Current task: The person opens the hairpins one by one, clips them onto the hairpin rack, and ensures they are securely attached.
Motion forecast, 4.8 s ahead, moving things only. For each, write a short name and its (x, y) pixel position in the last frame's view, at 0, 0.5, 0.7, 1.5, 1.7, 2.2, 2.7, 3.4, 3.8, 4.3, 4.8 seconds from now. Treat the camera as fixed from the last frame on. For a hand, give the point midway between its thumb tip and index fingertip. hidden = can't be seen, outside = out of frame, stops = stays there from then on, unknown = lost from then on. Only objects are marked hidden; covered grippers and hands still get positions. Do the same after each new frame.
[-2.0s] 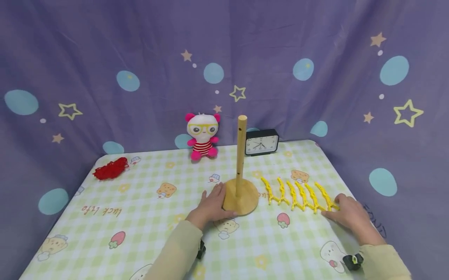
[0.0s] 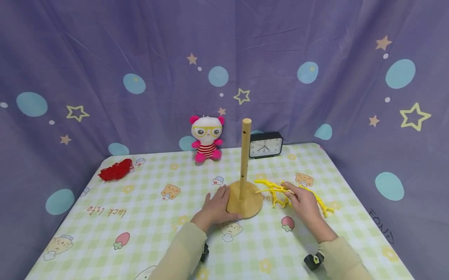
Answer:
yellow banana hair clip: (272, 187) (251, 186) (247, 187) (244, 189) stops
yellow banana hair clip: (318, 200) (318, 200) (318, 200) (318, 200) (318, 200) (318, 200) (317, 199) (318, 199) (315, 187) (290, 184) (252, 182)
right hand: (277, 188) (256, 186) (252, 187) (267, 191) (279, 194) (309, 200) (316, 209) (320, 211) (318, 197) (297, 187) (260, 184)

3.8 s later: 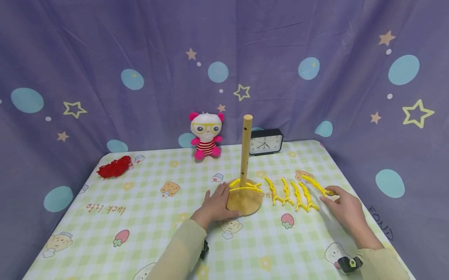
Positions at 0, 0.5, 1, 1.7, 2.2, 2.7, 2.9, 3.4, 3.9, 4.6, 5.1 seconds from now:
yellow banana hair clip: (316, 184) (290, 181) (252, 180) (245, 184) stops
yellow banana hair clip: (307, 194) (307, 194) (307, 194) (307, 194) (307, 194) (307, 194) (307, 194) (307, 194) (307, 190) (279, 178) (249, 178)
right hand: (318, 195) (297, 185) (260, 182) (265, 187) (294, 193) (304, 202) (302, 207) (302, 209) (306, 202) (287, 183) (257, 180)

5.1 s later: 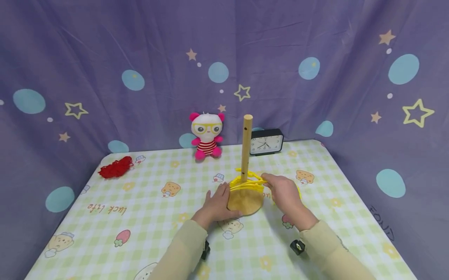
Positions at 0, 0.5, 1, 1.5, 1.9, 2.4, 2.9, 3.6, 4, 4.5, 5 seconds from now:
yellow banana hair clip: (298, 193) (298, 193) (298, 193) (298, 193) (298, 193) (298, 193) (300, 187) (291, 179) (279, 175) (252, 175) (247, 178)
right hand: (258, 180) (253, 181) (271, 188) (290, 193) (293, 200) (295, 208) (298, 197) (294, 185) (287, 178) (261, 175) (255, 176)

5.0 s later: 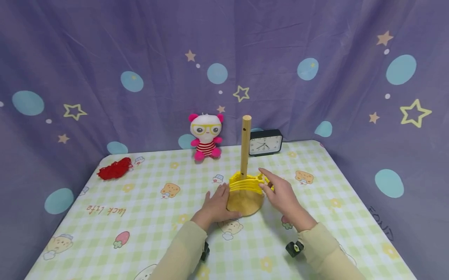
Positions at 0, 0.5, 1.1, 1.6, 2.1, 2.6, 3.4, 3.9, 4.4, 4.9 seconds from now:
yellow banana hair clip: (286, 191) (286, 191) (286, 191) (286, 190) (288, 189) (286, 177) (249, 172) (246, 176) stops
right hand: (255, 177) (274, 185) (282, 199) (281, 205) (284, 200) (289, 182) (258, 172) (257, 174) (271, 192) (271, 203)

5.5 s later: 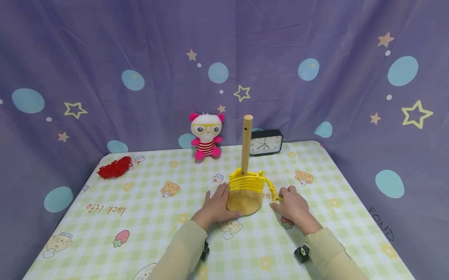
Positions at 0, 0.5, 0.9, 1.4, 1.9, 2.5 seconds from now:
yellow banana hair clip: (273, 190) (275, 187) (278, 177) (274, 168) (247, 170) (247, 172)
right hand: (270, 202) (274, 199) (285, 182) (281, 172) (255, 170) (254, 179)

